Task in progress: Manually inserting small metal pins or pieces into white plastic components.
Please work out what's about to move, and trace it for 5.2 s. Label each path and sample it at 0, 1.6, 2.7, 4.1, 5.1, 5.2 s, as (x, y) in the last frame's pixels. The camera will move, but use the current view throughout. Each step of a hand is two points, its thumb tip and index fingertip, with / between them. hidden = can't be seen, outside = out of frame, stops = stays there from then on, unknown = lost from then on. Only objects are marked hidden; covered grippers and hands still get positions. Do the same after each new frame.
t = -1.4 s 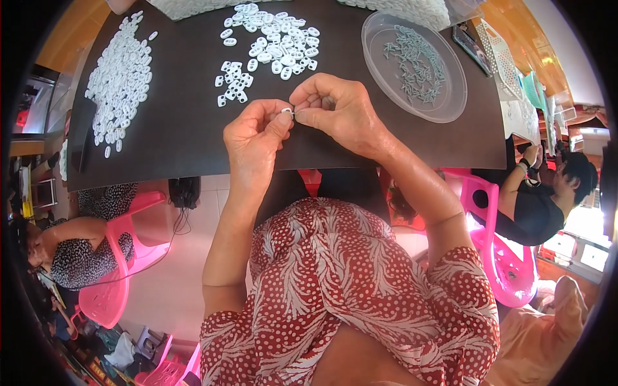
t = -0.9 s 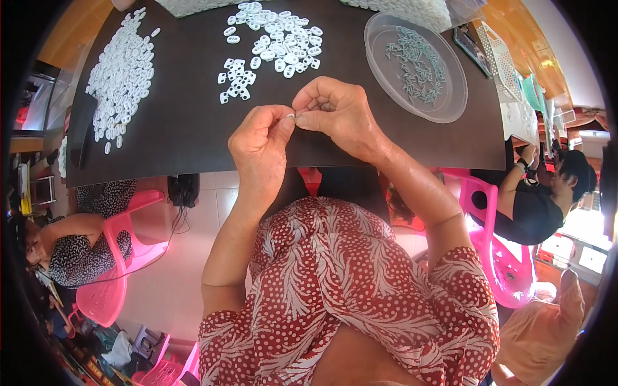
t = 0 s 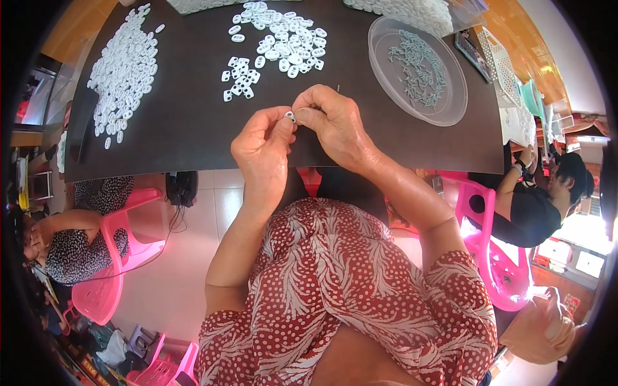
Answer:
white oval plastic shell: hidden (296, 91) (300, 107) (289, 117) stops
left hand: (289, 117)/(292, 112) (276, 119)/(277, 111) (290, 126)/(288, 112) (286, 128)/(284, 117) (288, 126)/(285, 107) (286, 125)/(283, 107)
right hand: (300, 113)/(302, 112) (302, 93)/(298, 83) (306, 103)/(301, 98) (298, 115)/(292, 111) (300, 116)/(296, 111) (298, 121)/(295, 112)

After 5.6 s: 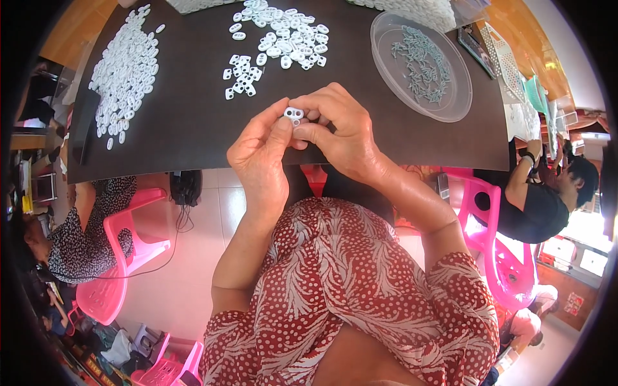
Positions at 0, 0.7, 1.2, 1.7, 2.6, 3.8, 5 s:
white oval plastic shell: (294, 113) (292, 119) (286, 122) (287, 125) (292, 128) (262, 59) hidden
left hand: (285, 117)/(286, 101) (283, 125)/(283, 109) (276, 129)/(277, 115) (275, 132)/(280, 116) (280, 133)/(283, 118) (241, 82)/(242, 73) (284, 98)/(283, 92)
right hand: (300, 127)/(298, 110) (300, 135)/(295, 114) (295, 134)/(290, 109) (294, 136)/(293, 112) (292, 136)/(299, 116) (283, 70)/(275, 68) (290, 98)/(291, 101)

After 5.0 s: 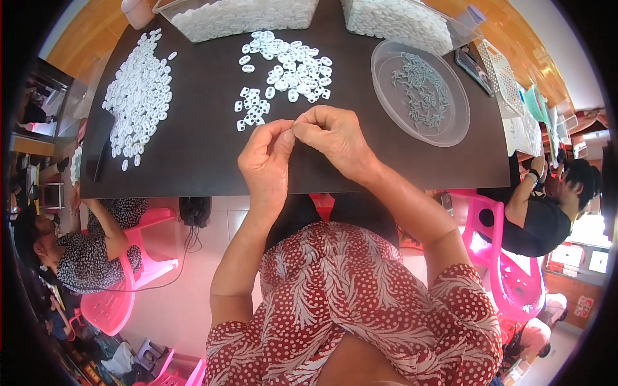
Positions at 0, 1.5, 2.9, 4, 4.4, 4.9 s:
white plastic two-hole insert: hidden (296, 127) (295, 141) (295, 151) (291, 147) (290, 148)
left hand: (292, 131)/(292, 124) (285, 133)/(291, 119) (297, 141)/(302, 145) (295, 152)/(300, 148) (290, 148)/(295, 144) (290, 150)/(295, 144)
right hand: (298, 131)/(299, 133) (343, 134)/(344, 132) (310, 147)/(311, 143) (306, 156)/(308, 155) (304, 150)/(304, 151) (304, 149)/(303, 153)

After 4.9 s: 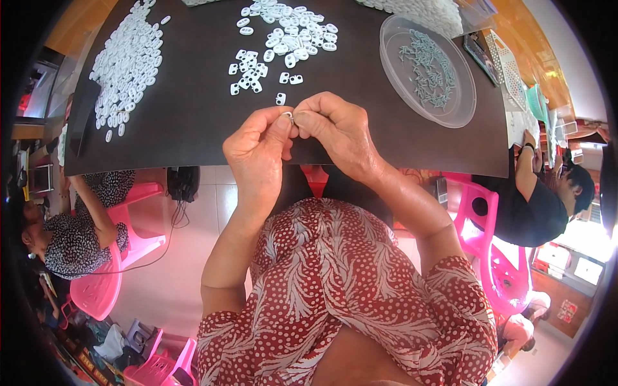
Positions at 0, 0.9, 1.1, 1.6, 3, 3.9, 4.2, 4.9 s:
right hand: (304, 116)/(301, 121) (298, 79)/(297, 71) (295, 66)/(296, 58) (311, 68)/(307, 65) (307, 109)/(302, 104) (310, 106)/(301, 102) (305, 107)/(298, 105) (304, 111)/(300, 110)

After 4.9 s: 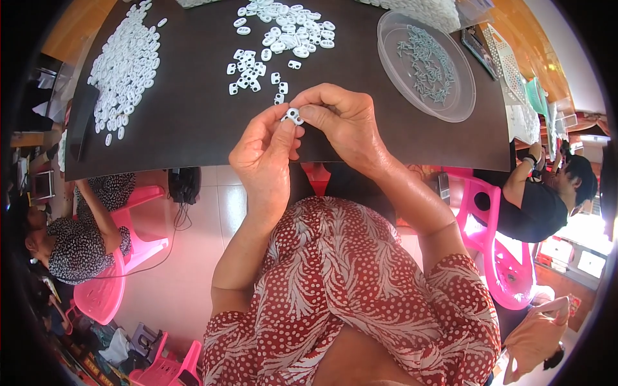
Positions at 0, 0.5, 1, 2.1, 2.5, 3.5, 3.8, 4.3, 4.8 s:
white plastic two-hole insert: (288, 119) (293, 120) (297, 123) (301, 131) (297, 137) hidden hidden hidden hidden
white oval plastic shell: (295, 116) (296, 116) (298, 115) (299, 124) (296, 132) (297, 143) (297, 141) (385, 42) outside
left hand: (289, 120)/(287, 106) (295, 120)/(293, 103) (284, 115)/(289, 102) (288, 131)/(289, 113) (283, 138)/(289, 123) (281, 150)/(287, 140) (281, 143)/(288, 136) (311, 126)/(320, 89) (295, 125)/(289, 72)
right hand: (303, 109)/(299, 108) (310, 114)/(303, 110) (303, 130)/(299, 108) (301, 138)/(306, 113) (298, 143)/(302, 118) (293, 150)/(303, 130) (291, 145)/(303, 130) (386, 48)/(391, 38) outside

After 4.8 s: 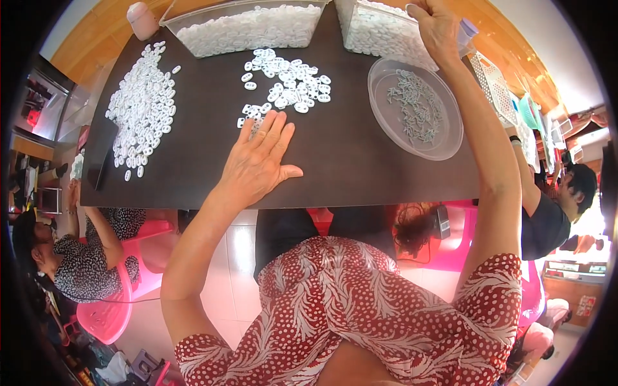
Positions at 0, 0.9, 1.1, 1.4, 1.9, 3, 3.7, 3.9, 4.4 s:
white plastic two-hole insert: hidden hidden hidden (292, 117) (290, 119) (316, 115) (317, 145) (317, 157) (317, 164)
left hand: (298, 173)/(291, 126) (270, 110)/(276, 107) (272, 116)/(280, 112) (269, 124)/(275, 114) (270, 137)/(272, 125) (298, 114)/(293, 113) (299, 148)/(302, 149) (312, 161)/(310, 154) (316, 165)/(310, 159)
right hand: (414, 8)/(416, 5) (367, 54)/(365, 49) (333, 82)/(331, 79) (308, 98)/(304, 94) (299, 120)/(302, 117) (320, 117)/(322, 116) (310, 140)/(306, 149) (317, 149)/(313, 155) (383, 123)/(383, 118)

